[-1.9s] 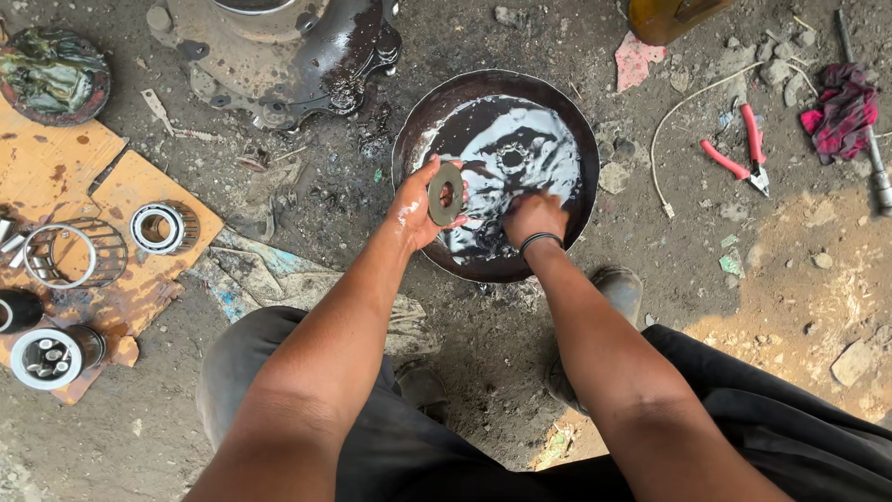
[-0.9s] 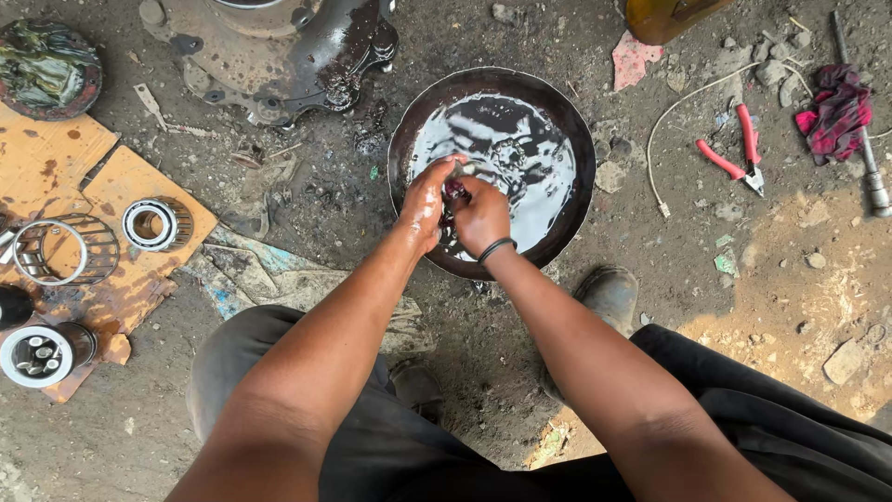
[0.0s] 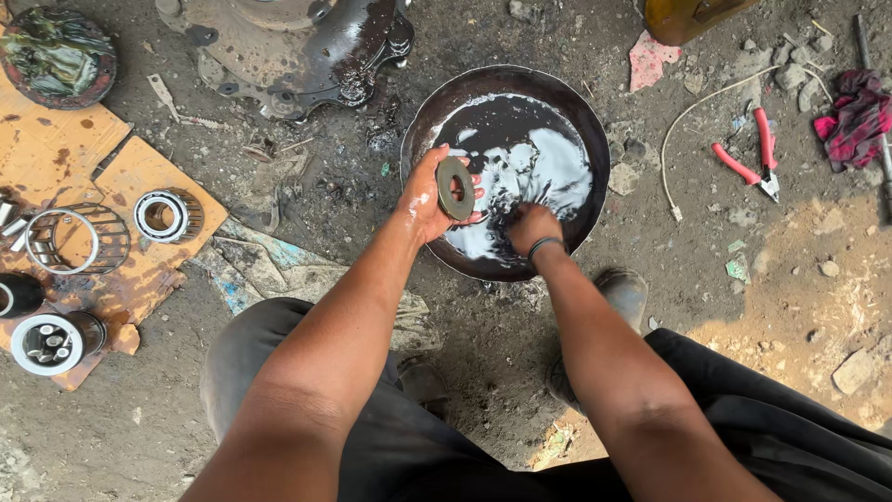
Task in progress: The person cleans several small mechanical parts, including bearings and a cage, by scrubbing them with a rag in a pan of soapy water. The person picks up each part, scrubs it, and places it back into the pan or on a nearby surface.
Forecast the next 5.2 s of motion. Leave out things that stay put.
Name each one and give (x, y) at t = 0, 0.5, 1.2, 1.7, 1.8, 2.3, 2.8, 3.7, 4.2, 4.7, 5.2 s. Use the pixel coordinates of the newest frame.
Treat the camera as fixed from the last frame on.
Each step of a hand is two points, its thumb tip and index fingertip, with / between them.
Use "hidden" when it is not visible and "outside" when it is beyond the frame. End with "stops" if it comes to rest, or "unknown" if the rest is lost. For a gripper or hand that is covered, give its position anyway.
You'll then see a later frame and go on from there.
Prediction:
flat grey metal washer: (456, 188) (456, 188) (465, 174) (450, 189) (443, 199) (452, 192) (448, 190) (479, 212) (463, 196) (451, 195) (486, 204)
small wet maroon rag: (514, 218) (502, 206) (463, 219) (462, 199) (475, 215) (516, 213) (477, 193) (507, 175) (506, 219) (490, 194) (530, 184)
left hand: (442, 148)/(468, 162) (447, 150)/(473, 161) (453, 147)/(462, 141) (461, 159)/(468, 174) (448, 154)/(460, 169) (442, 151)/(474, 162) (425, 139)/(465, 160) (479, 169)/(498, 185) (449, 152)/(476, 171) (444, 157)/(463, 160) (477, 170)/(502, 178)
right hand: (509, 232)/(521, 211) (502, 211)/(508, 199) (480, 203)/(471, 212) (447, 210)/(457, 206) (464, 204)/(469, 204) (514, 224)/(523, 211) (477, 206)/(484, 190) (514, 160)/(520, 159) (509, 228)/(517, 206) (485, 203)/(486, 194) (526, 175)/(533, 168)

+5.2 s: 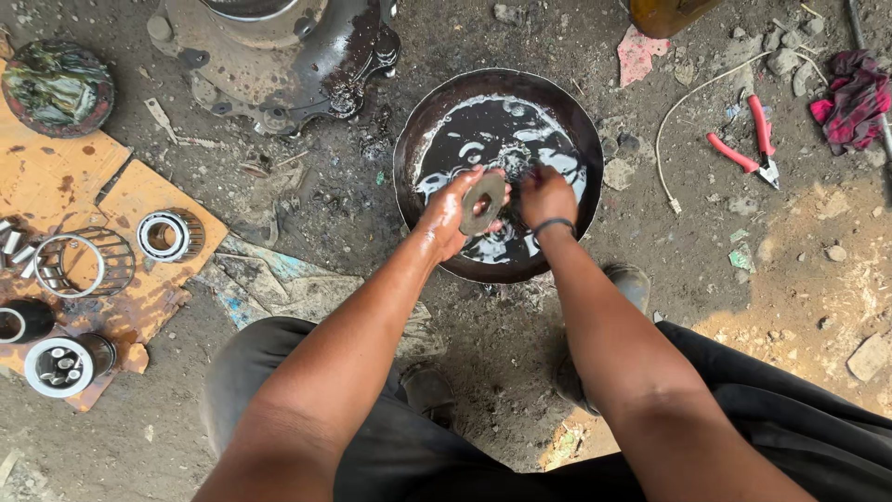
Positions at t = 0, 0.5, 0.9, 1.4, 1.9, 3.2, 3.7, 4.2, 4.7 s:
flat grey metal washer: (482, 204) (457, 197) (448, 194) (455, 193) (461, 191) hidden (464, 181) (477, 176) hidden
small wet maroon rag: (528, 181) (521, 206) (480, 194) (470, 205) (518, 203) (491, 200) (502, 205) hidden hidden
left hand: (472, 169)/(498, 177) (447, 154)/(473, 164) (444, 152)/(461, 164) (470, 163)/(480, 156) (462, 159)/(472, 171) (482, 176)/(489, 181) (459, 172)/(461, 166) (485, 166)/(480, 164) (398, 135)/(393, 138)
right hand: (524, 173)/(532, 166) (525, 221)/(532, 204) (486, 205)/(487, 190) (468, 190)/(471, 196) (511, 192)/(529, 188) (499, 153)/(490, 164) (502, 219)/(513, 195) (517, 208)/(521, 193) unknown

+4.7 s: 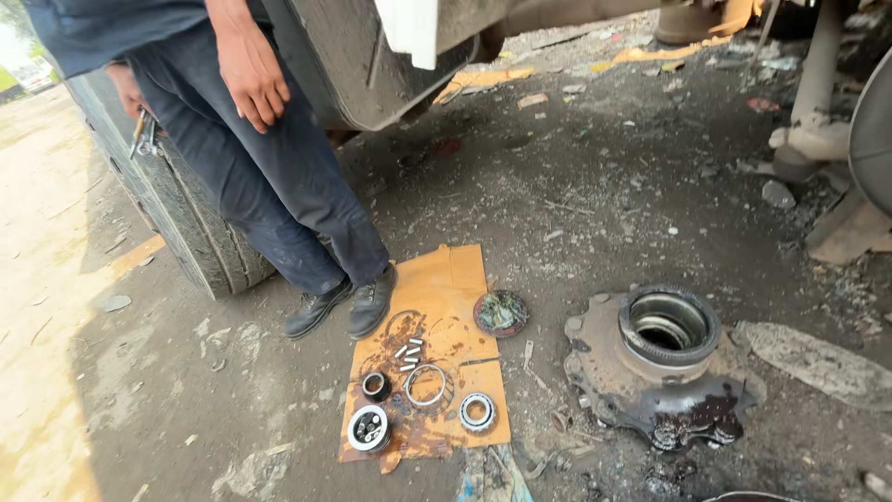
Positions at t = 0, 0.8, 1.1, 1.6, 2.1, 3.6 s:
left hand: (629, 427)/(621, 427) outside outside (657, 484)/(656, 484) (655, 466)/(669, 501) (674, 477)/(692, 501)

